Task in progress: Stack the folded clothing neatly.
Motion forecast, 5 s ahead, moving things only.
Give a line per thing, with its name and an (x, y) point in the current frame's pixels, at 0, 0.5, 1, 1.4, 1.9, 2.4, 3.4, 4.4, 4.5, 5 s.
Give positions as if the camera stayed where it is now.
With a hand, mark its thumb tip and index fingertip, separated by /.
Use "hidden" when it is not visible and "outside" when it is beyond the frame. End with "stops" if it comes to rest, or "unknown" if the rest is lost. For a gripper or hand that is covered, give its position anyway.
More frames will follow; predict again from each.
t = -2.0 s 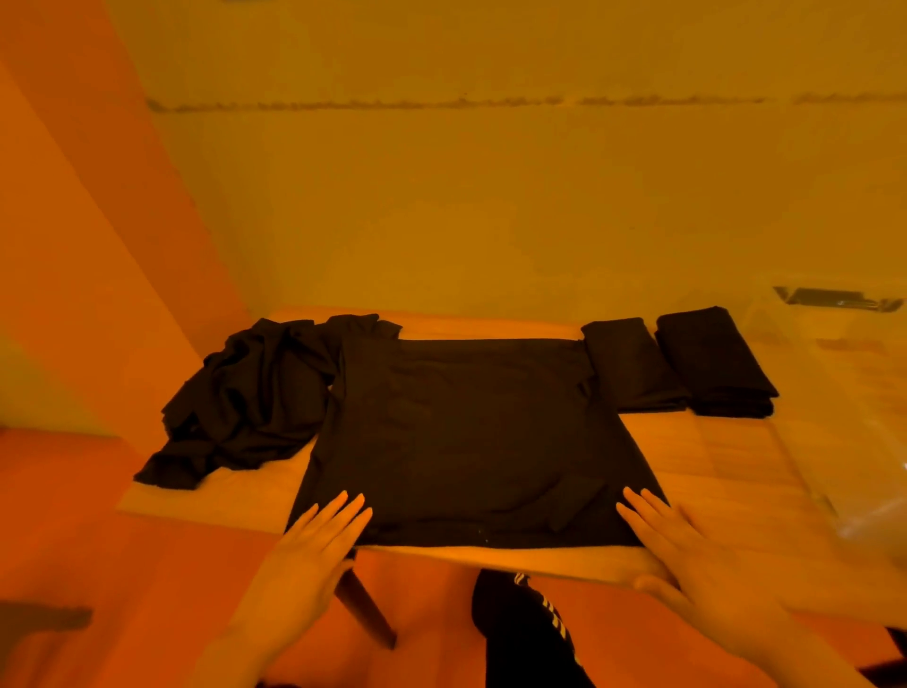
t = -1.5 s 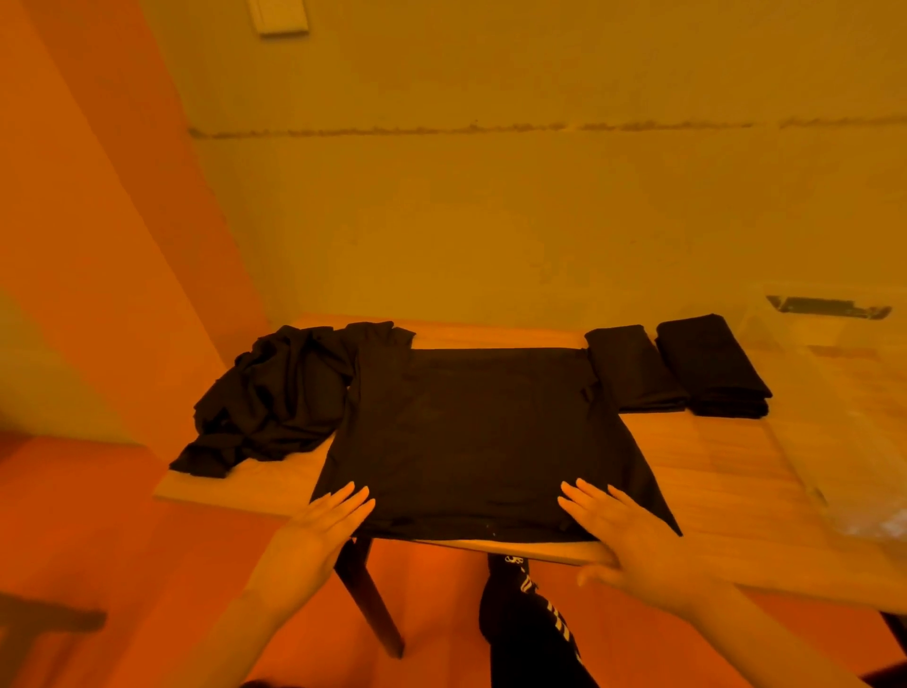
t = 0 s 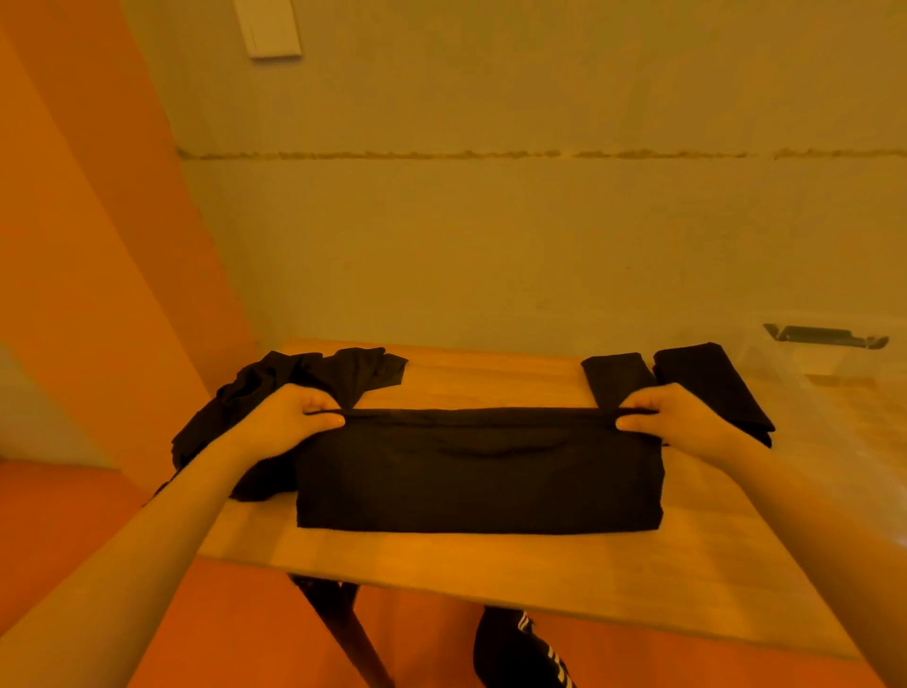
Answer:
black garment: (479, 468) (475, 460) (493, 498) (503, 507) (507, 507) (539, 498) (532, 481) (542, 486) (539, 468) (515, 442)
left hand: (342, 420)/(347, 426) (437, 467)/(423, 424) (399, 504)/(388, 459) (482, 488)/(469, 442) (458, 448)/(436, 408) (518, 423)/(506, 389) (542, 681)/(541, 617) (492, 488)/(511, 490) (487, 435)/(505, 437) (457, 370)/(447, 368)
right hand: (613, 422)/(608, 421) (526, 455)/(516, 421) (594, 526)/(583, 463) (518, 491)/(523, 443) (560, 475)/(551, 431) (599, 528)/(599, 468) (600, 614)/(575, 568) (596, 475)/(580, 454) (580, 421)/(567, 407) (533, 364)/(542, 349)

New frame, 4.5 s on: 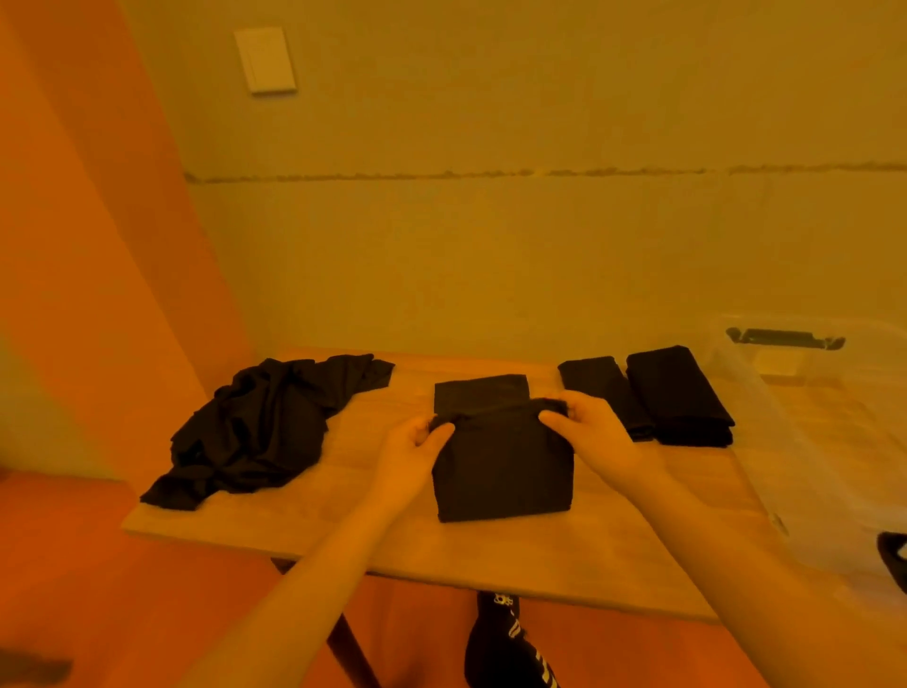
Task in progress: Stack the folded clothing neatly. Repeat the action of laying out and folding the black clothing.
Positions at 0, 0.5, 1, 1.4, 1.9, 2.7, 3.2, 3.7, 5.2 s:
black garment: (500, 454) (491, 435) (492, 438) (491, 434) (485, 420) (489, 422) (488, 426) (507, 465) (606, 383)
left hand: (452, 423)/(467, 424) (438, 373)/(430, 372) (445, 375)/(440, 364) (473, 406)/(464, 378) (458, 467)/(466, 446) (451, 386)/(442, 388) (457, 418)/(443, 392) (494, 415)/(470, 427) (595, 364)/(572, 343)
right hand: (539, 411)/(529, 399) (510, 367)/(519, 353) (506, 377)/(511, 360) (499, 395)/(507, 367) (520, 467)/(508, 444) (514, 390)/(521, 382) (508, 420)/(512, 396) (523, 469)/(541, 445) (602, 401)/(615, 404)

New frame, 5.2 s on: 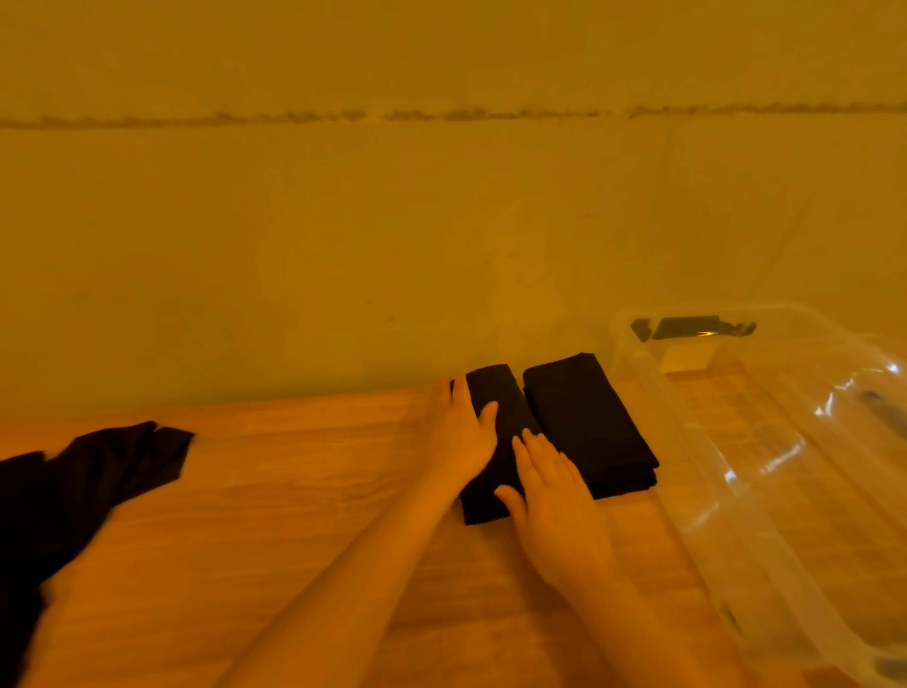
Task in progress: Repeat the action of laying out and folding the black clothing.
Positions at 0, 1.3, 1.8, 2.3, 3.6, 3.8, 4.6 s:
black garment: (21, 532) (21, 532) (56, 571) (34, 589) (328, 464) (331, 427) (267, 470)
left hand: (484, 397)/(453, 366) outside outside outside (248, 337)/(250, 335) (206, 296)/(222, 334) outside
right hand: (497, 468)/(515, 452) (156, 596)/(169, 514) outside outside (262, 258)/(237, 275) (294, 226)/(273, 253) (129, 263)/(105, 322)

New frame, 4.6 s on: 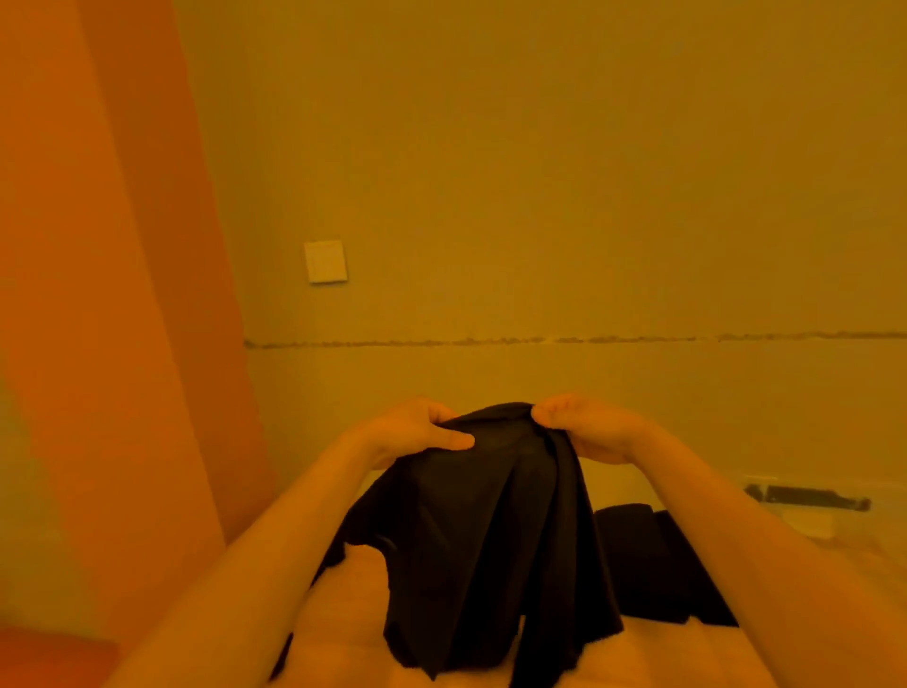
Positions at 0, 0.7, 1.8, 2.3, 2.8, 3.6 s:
black garment: (489, 532) (534, 495) (499, 498) (488, 481) (491, 439) (455, 464)
left hand: (474, 442)/(475, 445) (444, 391)/(439, 406) (478, 388)/(485, 390) (406, 397)/(416, 403) (343, 345)/(348, 346) (273, 333)/(266, 349)
right hand: (520, 413)/(511, 429) (567, 390)/(565, 398) (522, 325)/(511, 333) (549, 293)/(547, 303) (596, 288)/(603, 297) (666, 311)/(633, 308)

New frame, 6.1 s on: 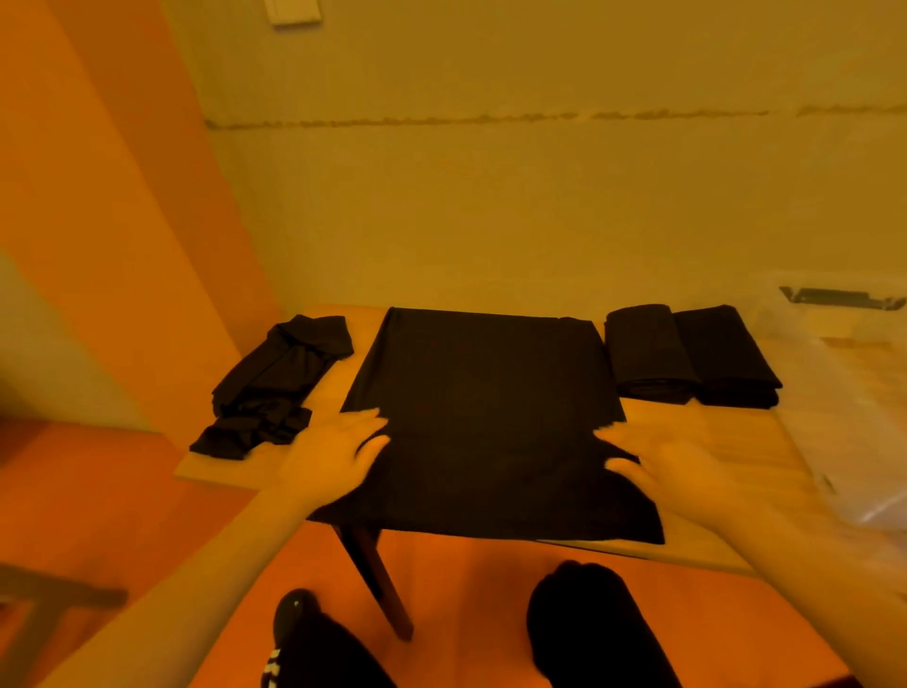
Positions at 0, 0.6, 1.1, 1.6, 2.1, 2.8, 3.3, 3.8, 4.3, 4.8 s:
black garment: (489, 423) (486, 422) (480, 425) (480, 424) (474, 425) (473, 443) (474, 461) (473, 450) (475, 427) (471, 442)
left hand: (398, 434)/(391, 421) (402, 467)/(392, 424) (389, 407)/(373, 380) (382, 415)/(365, 382) (351, 463)/(335, 433) (310, 514)/(321, 520) (280, 513)/(293, 501) (282, 532)/(300, 524) (272, 417)/(291, 424) (243, 428)/(260, 437)
right hand: (602, 454)/(589, 423) (566, 475)/(584, 427) (540, 394)/(549, 363) (532, 419)/(534, 379) (536, 459)/(538, 414) (619, 562)/(627, 566) (667, 560)/(664, 536) (685, 535)/(677, 526) (686, 416)/(673, 423) (712, 445)/(701, 447)

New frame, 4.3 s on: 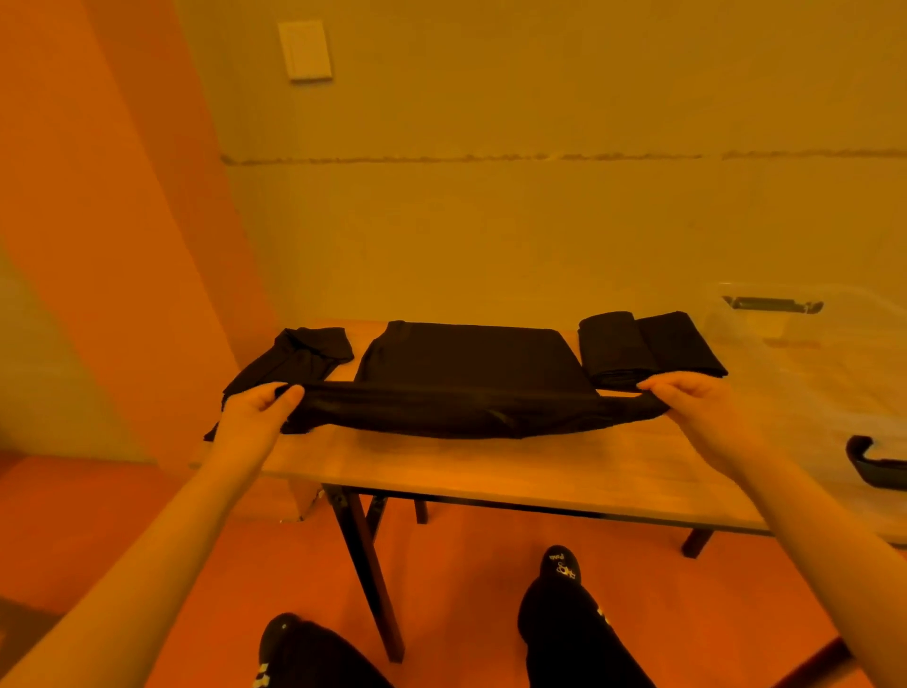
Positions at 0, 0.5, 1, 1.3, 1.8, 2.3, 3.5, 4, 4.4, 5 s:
black garment: (471, 390) (469, 398) (478, 415) (476, 411) (479, 429) (486, 446) (473, 391) (474, 393) (473, 399) (473, 413)
left hand: (297, 386)/(312, 394) (276, 390)/(291, 395) (265, 398)/(280, 398) (274, 386)/(289, 388) (261, 412)/(279, 415) (265, 395)/(283, 396) (425, 376)/(423, 360) (398, 424)/(384, 395) (377, 479)/(373, 454) (330, 463)/(343, 459)
right hand: (641, 375)/(631, 382) (662, 397)/(653, 397) (697, 410)/(691, 414) (673, 394)/(667, 396) (744, 449)/(687, 427) (686, 393)/(693, 400) (514, 377)/(524, 360) (551, 445)/(534, 410) (555, 485)/(547, 452) (592, 514)/(574, 491)

